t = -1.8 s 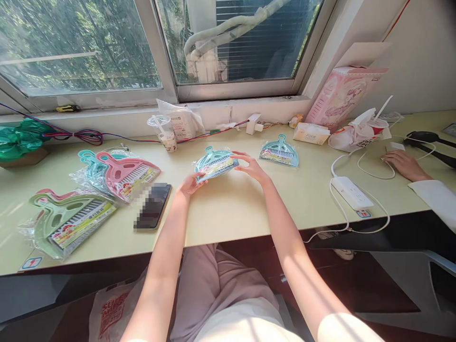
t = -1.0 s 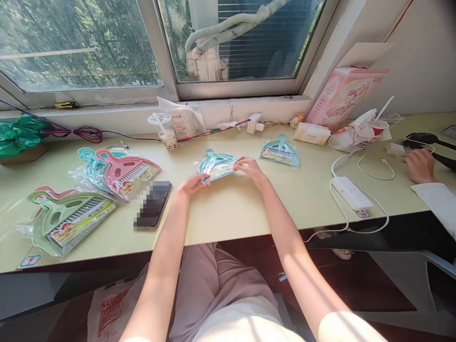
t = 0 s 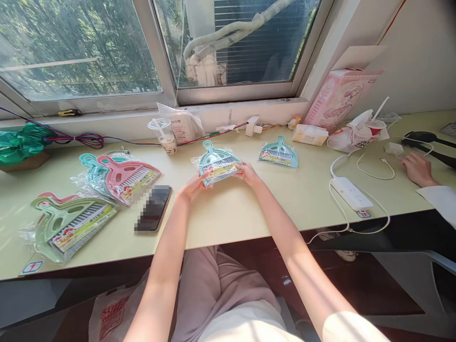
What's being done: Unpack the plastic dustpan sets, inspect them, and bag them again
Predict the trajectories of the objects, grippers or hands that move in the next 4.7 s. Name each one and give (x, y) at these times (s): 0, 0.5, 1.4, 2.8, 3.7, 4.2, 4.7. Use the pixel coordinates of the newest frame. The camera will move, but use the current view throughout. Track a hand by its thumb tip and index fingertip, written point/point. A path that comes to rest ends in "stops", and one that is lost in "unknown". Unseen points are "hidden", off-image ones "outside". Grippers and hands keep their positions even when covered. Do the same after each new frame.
bagged teal dustpan set: (217, 164) (221, 159) (217, 161) (276, 147) stops
pink dustpan: (129, 178) (129, 178) (129, 178) (129, 178) (129, 178) (124, 181) (147, 154)
pink hand brush: (126, 175) (126, 175) (126, 175) (126, 175) (126, 175) (122, 180) (144, 153)
yellow label card: (140, 185) (140, 185) (140, 185) (140, 185) (140, 185) (136, 189) (162, 162)
clear plastic bag: (133, 181) (133, 181) (133, 181) (133, 181) (133, 181) (128, 184) (151, 156)
left hand: (211, 175)/(213, 169) (217, 178)/(205, 156) (206, 168)/(206, 165) (205, 172)/(209, 169) (112, 188)/(103, 196) (99, 191)/(100, 193) (141, 162)/(144, 164)
right hand: (234, 166)/(233, 162) (236, 163)/(236, 159) (230, 166)/(231, 166) (287, 156)/(293, 156) (222, 184)/(219, 192) (230, 182)/(224, 189) (229, 177)/(219, 173)

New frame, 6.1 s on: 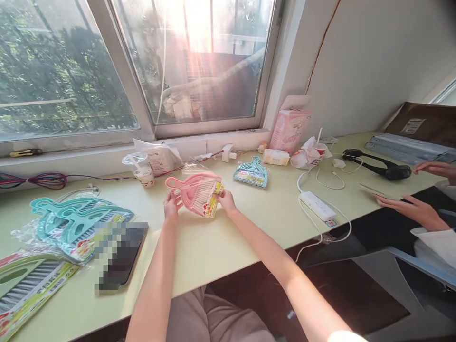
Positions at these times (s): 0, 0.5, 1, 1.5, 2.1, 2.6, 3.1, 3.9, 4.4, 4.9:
pink dustpan: (199, 193) (218, 181) (191, 191) (209, 191) (204, 203) (204, 204) (204, 203) (172, 190) (210, 202) (200, 204)
pink hand brush: (197, 192) (216, 178) (189, 190) (213, 188) (209, 201) (208, 200) (205, 199) (206, 204) (203, 202) (200, 200)
yellow label card: (213, 199) (226, 191) (220, 204) (220, 208) (220, 214) hidden hidden hidden hidden hidden
clear plastic bag: (194, 182) (158, 168) (156, 207) stops
left hand: (173, 190)/(176, 188) (171, 191)/(184, 186) (177, 192)/(176, 188) (203, 201)/(203, 194) (196, 202)/(198, 193) (197, 198)/(196, 191) (196, 196)/(194, 189) (169, 192)/(162, 189) (198, 196)/(198, 193) (196, 195)/(193, 190)
right hand: (214, 195)/(215, 193) (221, 188)/(223, 189) (218, 202)/(221, 189) (209, 195)/(210, 193) (208, 196)/(207, 196) (207, 196)/(207, 198) (204, 195)/(206, 199) (205, 201)/(204, 200) unknown

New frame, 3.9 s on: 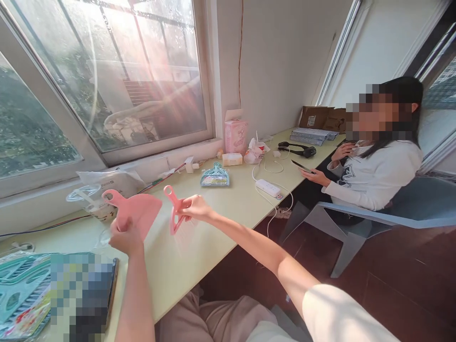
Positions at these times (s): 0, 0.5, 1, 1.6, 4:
pink dustpan: (140, 213) (182, 212) (173, 217) stops
left hand: (136, 215)/(127, 215) (169, 209)/(168, 208) (166, 208)/(163, 206) (168, 209)/(163, 209) (163, 209)/(160, 208)

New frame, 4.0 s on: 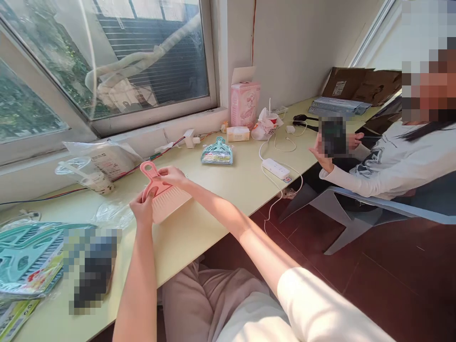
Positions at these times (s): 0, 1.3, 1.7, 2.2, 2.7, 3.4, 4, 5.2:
pink dustpan: (167, 195) (167, 199) (163, 195) (150, 189) (150, 189) (168, 184) (162, 185) (177, 185)
pink hand brush: (164, 192) (162, 194) (160, 191) (145, 190) (147, 190) (164, 184) (158, 184) (173, 186)
yellow label card: hidden hidden hidden (190, 187) (187, 188) (181, 189) (174, 188) (186, 184)
clear plastic bag: (113, 215) (113, 215) (113, 215) (113, 215) (113, 215) (113, 215) (113, 215) (129, 200)
left hand: (158, 188)/(156, 186) (154, 190)/(154, 187) (155, 191)/(155, 187) (141, 194)/(137, 191) (144, 193)/(139, 190) (175, 193)/(161, 184) (168, 195)/(155, 184) (143, 202)/(144, 196)
right hand: (150, 179)/(153, 178) (148, 178)/(150, 178) (147, 173)/(148, 168) (189, 188)/(188, 184) unknown

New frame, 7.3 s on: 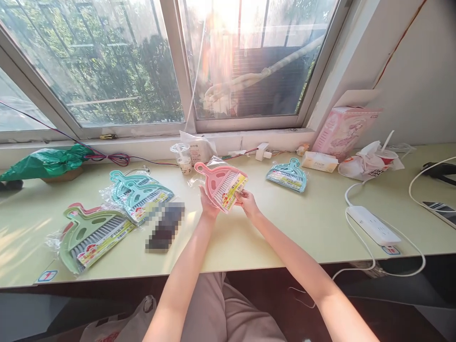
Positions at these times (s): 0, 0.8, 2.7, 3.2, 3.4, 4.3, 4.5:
pink dustpan: (224, 184) (233, 179) (242, 179) (248, 178) (245, 179) (231, 186) (234, 187)
pink hand brush: (220, 182) (230, 177) (239, 176) (246, 175) (243, 176) (229, 183) (233, 184)
yellow label card: (233, 191) (240, 187) (249, 188) (252, 186) (249, 189) (233, 191) (237, 192)
clear plastic bag: hidden (228, 178) (240, 181) (248, 180) (244, 181) (232, 188) (236, 189)
right hand: (234, 193)/(233, 192) (242, 189)/(241, 187) (247, 186)/(248, 185) (253, 185)/(253, 183) (248, 187)/(250, 185) (250, 188)/(252, 187) (251, 185)/(255, 188)

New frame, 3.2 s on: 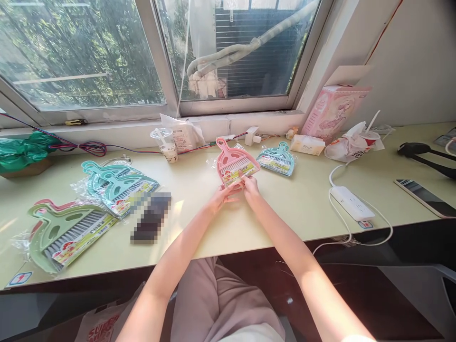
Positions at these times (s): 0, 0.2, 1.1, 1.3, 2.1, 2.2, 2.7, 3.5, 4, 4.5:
pink dustpan: (235, 164) (231, 166) (217, 173) (221, 174) (222, 172) (221, 173) (224, 169) (266, 156) (277, 154) (278, 146)
pink hand brush: (233, 161) (229, 163) (215, 170) (219, 171) (221, 169) (220, 170) (224, 165) (267, 153) (279, 151) (279, 143)
yellow label card: (239, 173) (236, 175) (220, 179) (224, 179) (227, 180) (225, 181) (226, 178) (262, 164) (272, 162) (274, 154)
clear plastic bag: (233, 166) (229, 168) (217, 175) (221, 176) (223, 174) (222, 175) (224, 171) (265, 158) (276, 156) (277, 148)
left hand: (235, 183)/(238, 181) (227, 178)/(225, 173) (210, 183)/(213, 178) (212, 185)/(215, 181) unknown
right hand: (239, 172)/(240, 170) (235, 174)/(237, 172) (237, 174)/(238, 174) (238, 172)/(241, 175) (239, 172)/(240, 168) (238, 174)/(239, 165) (239, 174)/(241, 169) (276, 169)/(276, 166) (290, 164)/(290, 162) (290, 159)/(289, 160)

